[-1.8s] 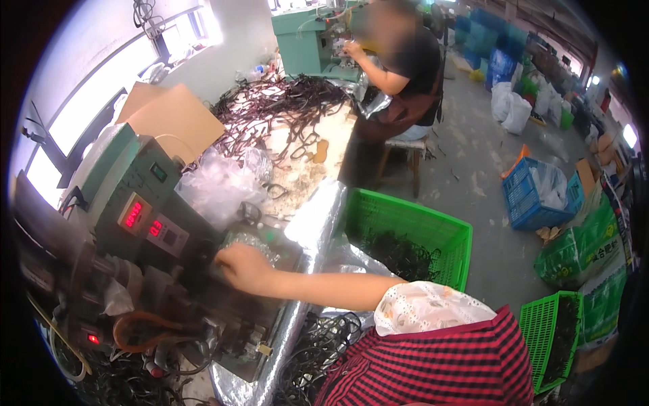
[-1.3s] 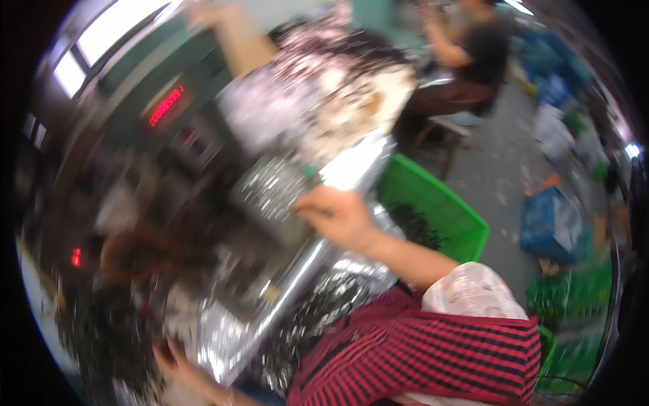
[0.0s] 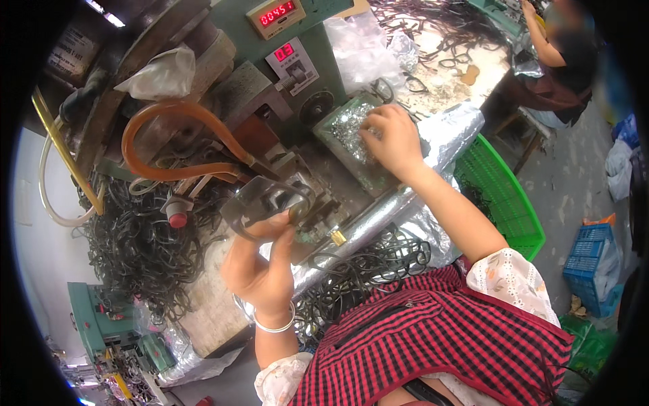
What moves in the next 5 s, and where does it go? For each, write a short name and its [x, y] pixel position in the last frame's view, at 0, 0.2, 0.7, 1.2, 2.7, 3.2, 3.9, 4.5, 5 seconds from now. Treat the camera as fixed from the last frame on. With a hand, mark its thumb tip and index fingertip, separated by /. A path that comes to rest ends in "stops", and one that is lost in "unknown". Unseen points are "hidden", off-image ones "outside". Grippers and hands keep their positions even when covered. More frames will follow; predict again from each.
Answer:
black eyeglass frame: [266, 208] [263, 194] [350, 159] [350, 159] hidden hidden hidden hidden hidden
black eyeglass frame: hidden hidden [235, 221] [236, 228] [263, 209] [325, 175] [329, 192] [297, 197] [318, 222]
black eyeglass frame: hidden hidden hidden hidden hidden [216, 245] [232, 225] [227, 237] [177, 245]
left hand: [284, 231]/[271, 221] [285, 223]/[272, 215] [228, 246]/[219, 239] [226, 230]/[227, 235] [283, 229]/[269, 221] [310, 224]/[293, 208] [240, 236]/[233, 238] [224, 242]/[220, 243] [214, 262]/[203, 261]
right hand: [365, 133]/[369, 128] [366, 126]/[368, 124] [377, 120]/[378, 116] [407, 138]/[404, 131] [367, 140]/[367, 134] [369, 120]/[372, 118] [403, 141]/[399, 133] [302, 173]/[298, 145] [307, 209]/[285, 171]

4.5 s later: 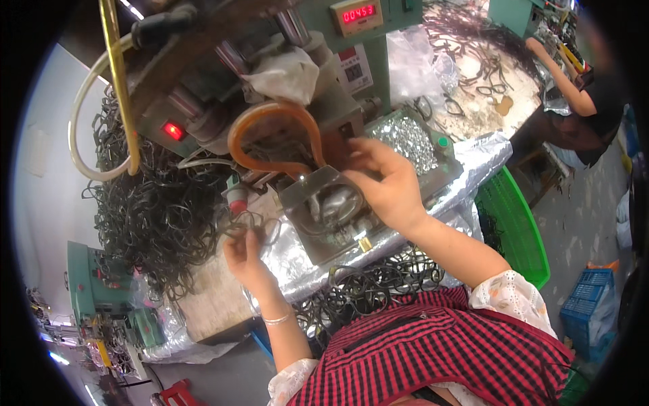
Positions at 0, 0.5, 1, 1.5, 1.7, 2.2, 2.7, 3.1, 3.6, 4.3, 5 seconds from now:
black eyeglass frame: [330, 201] [348, 228] hidden hidden hidden hidden hidden hidden hidden hidden hidden
black eyeglass frame: [253, 228] [220, 226] [307, 201] [320, 204] [347, 195] [347, 195] [347, 195] [330, 205] hidden hidden hidden
black eyeglass frame: hidden hidden hidden hidden [230, 227] [252, 226] [241, 225] [211, 230] [298, 200] [327, 206] [376, 185]
left hand: [249, 233]/[244, 233] [252, 251]/[241, 248] [318, 227]/[305, 222] [327, 232]/[321, 226] [321, 248]/[298, 237] [254, 217]/[260, 218] [232, 224]/[227, 222] [222, 243]/[217, 242] [321, 230]/[305, 222] [335, 246]/[320, 235] [233, 264]/[222, 251]
right hand: [349, 177]/[348, 150] [352, 213]/[336, 173] [408, 150]/[410, 144] [427, 146]/[427, 138] [417, 139]/[416, 129] [421, 157]/[421, 150] [374, 176]/[369, 161] [349, 181]/[347, 153] [406, 160]/[408, 149] [397, 149]/[395, 140] [442, 156]/[442, 148]

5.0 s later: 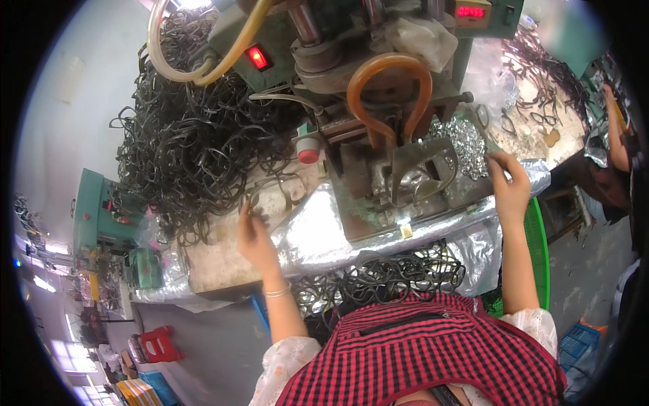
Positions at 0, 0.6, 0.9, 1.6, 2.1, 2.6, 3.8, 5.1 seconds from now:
black eyeglass frame: [423, 173] [374, 179] [379, 182] hidden hidden hidden hidden hidden
black eyeglass frame: [266, 198] [279, 195] [262, 115] [371, 158] [406, 175] [406, 175] [408, 196] hidden
black eyeglass frame: hidden hidden hidden hidden [304, 176] [269, 170] [239, 138] [363, 188]
left hand: [257, 218]/[249, 202] [280, 199]/[274, 193] [261, 168]/[255, 156] [381, 198]/[372, 183] [265, 211]/[255, 201] [261, 178]/[266, 171] [269, 167]/[260, 163] [386, 207]/[375, 199]
right hand: [493, 162]/[494, 155] [415, 161]/[417, 133] [405, 162]/[408, 127] [466, 140]/[467, 138] [463, 140]/[464, 136] [479, 151]/[478, 145] [406, 172]/[409, 133] [467, 153]/[469, 149]

